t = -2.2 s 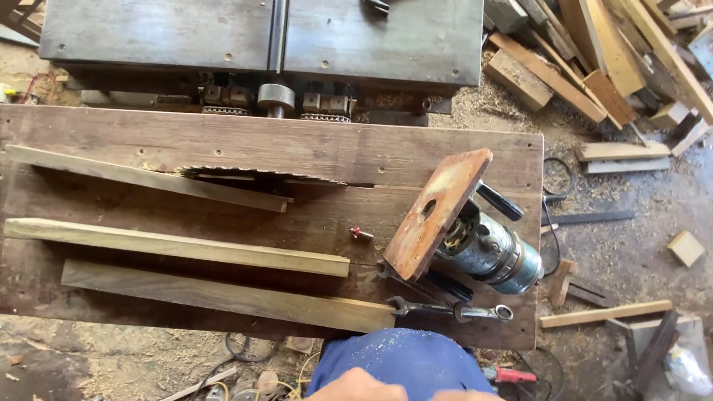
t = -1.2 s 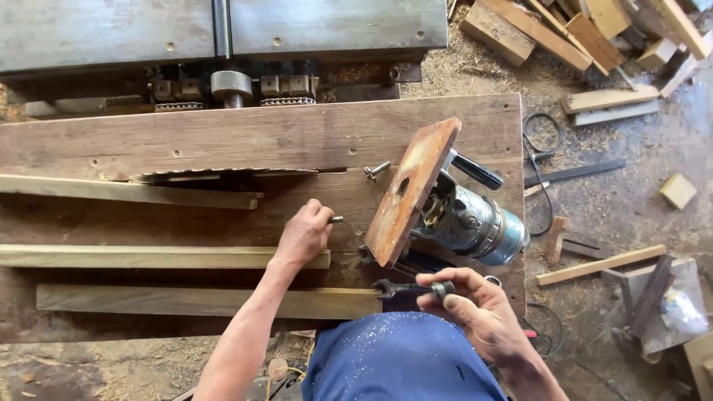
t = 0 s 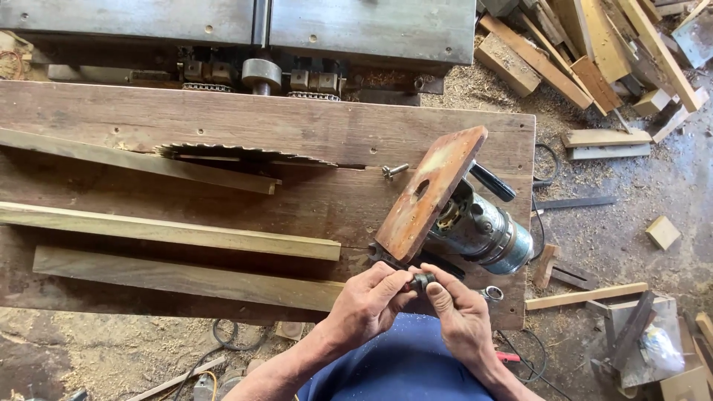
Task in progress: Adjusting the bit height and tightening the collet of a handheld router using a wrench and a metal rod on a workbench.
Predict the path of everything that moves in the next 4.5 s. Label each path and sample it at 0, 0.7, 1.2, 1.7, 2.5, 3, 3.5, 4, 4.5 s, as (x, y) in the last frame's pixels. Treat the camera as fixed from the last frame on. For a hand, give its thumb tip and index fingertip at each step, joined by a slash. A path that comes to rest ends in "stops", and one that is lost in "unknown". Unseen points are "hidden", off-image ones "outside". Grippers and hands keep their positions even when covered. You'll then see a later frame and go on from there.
red router bit: (407, 285) (414, 271) (426, 298) (421, 308) hidden hidden hidden hidden hidden
dark metal collet chuck: (422, 282) (418, 274) (423, 311) (418, 321) hidden hidden hidden hidden hidden
left hand: (413, 293)/(411, 273) (413, 283)/(413, 268) (415, 311)/(419, 306) (414, 322)/(414, 322) (416, 198)/(414, 195) (419, 196)/(415, 194) (424, 199)/(432, 194) (424, 203)/(430, 192) (423, 196)/(427, 194)
right hand: (430, 288)/(423, 266) (412, 298)/(430, 259) (428, 321)/(424, 312) (420, 333)/(420, 327) (435, 226)/(445, 200) (434, 220)/(442, 194) (434, 217)/(441, 200) (433, 220)/(438, 189) (436, 208)/(438, 175)

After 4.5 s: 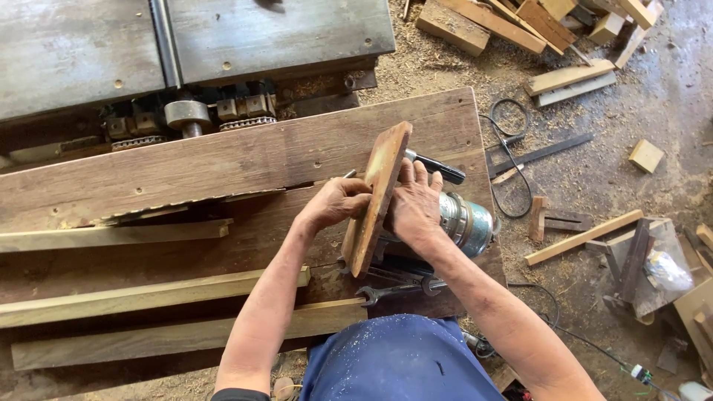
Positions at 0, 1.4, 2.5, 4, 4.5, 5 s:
right hand: (389, 209)/(383, 175) (386, 224)/(379, 183) (387, 207)/(381, 198) stops

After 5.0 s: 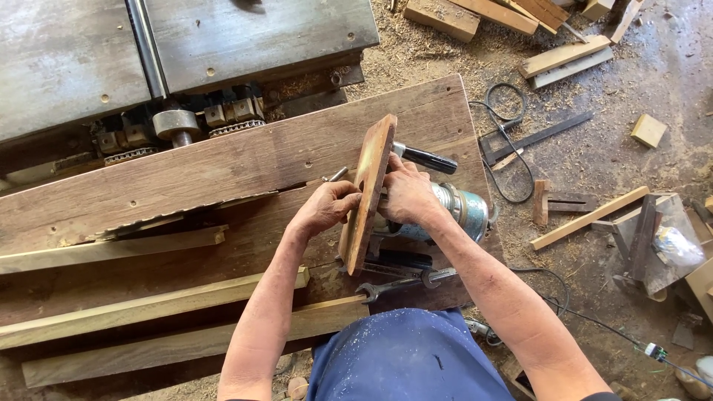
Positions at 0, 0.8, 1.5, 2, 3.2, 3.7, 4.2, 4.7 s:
left hand: (364, 197)/(362, 199) (361, 192)/(363, 199) (364, 195)/(367, 195) (364, 197)/(367, 194) (363, 195)/(369, 193) (364, 197)/(368, 194) (365, 196)/(369, 193) (368, 205)/(370, 187)
right hand: (379, 203)/(373, 194) (385, 185)/(370, 185) stops

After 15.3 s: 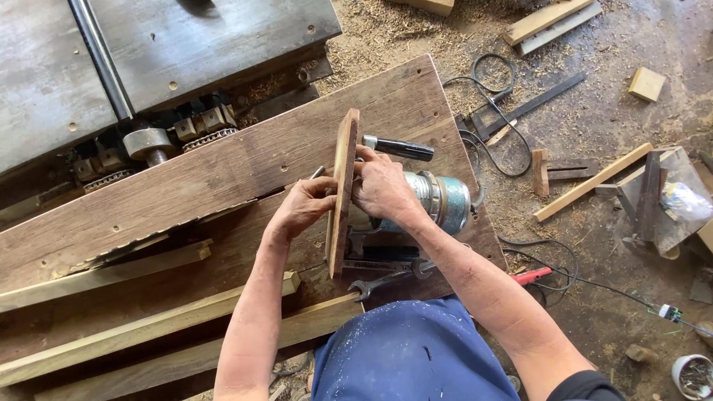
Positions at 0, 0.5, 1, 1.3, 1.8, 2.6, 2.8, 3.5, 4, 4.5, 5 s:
combination wrench with ring end: (398, 275) (398, 275) (398, 275) (398, 275) (423, 267) (519, 279) (465, 246) (390, 278) (409, 243) (415, 161) (413, 163)
open-ended wrench: (373, 264) (373, 264) (373, 264) (373, 264) (378, 264) (353, 250) (339, 240) (316, 258) (327, 247) (323, 237) (321, 232)
left hand: (352, 198)/(352, 190) (341, 193)/(344, 188) (346, 203)/(347, 187) (316, 212)/(314, 201) (366, 274)/(372, 281) (363, 244)/(370, 248) (351, 233)/(359, 235) (316, 262)/(322, 265) (332, 250)/(333, 254) (330, 238)/(329, 242) (326, 232)/(328, 235)
right hand: (357, 184)/(344, 180) (357, 184)/(343, 181) (357, 183)/(342, 179) (377, 184)/(360, 181) (433, 270)/(431, 256) (529, 260)/(514, 277) (472, 258)/(445, 266) (362, 297)/(367, 306) (390, 247)/(374, 240) (410, 165)/(386, 144) (408, 172)/(383, 148)

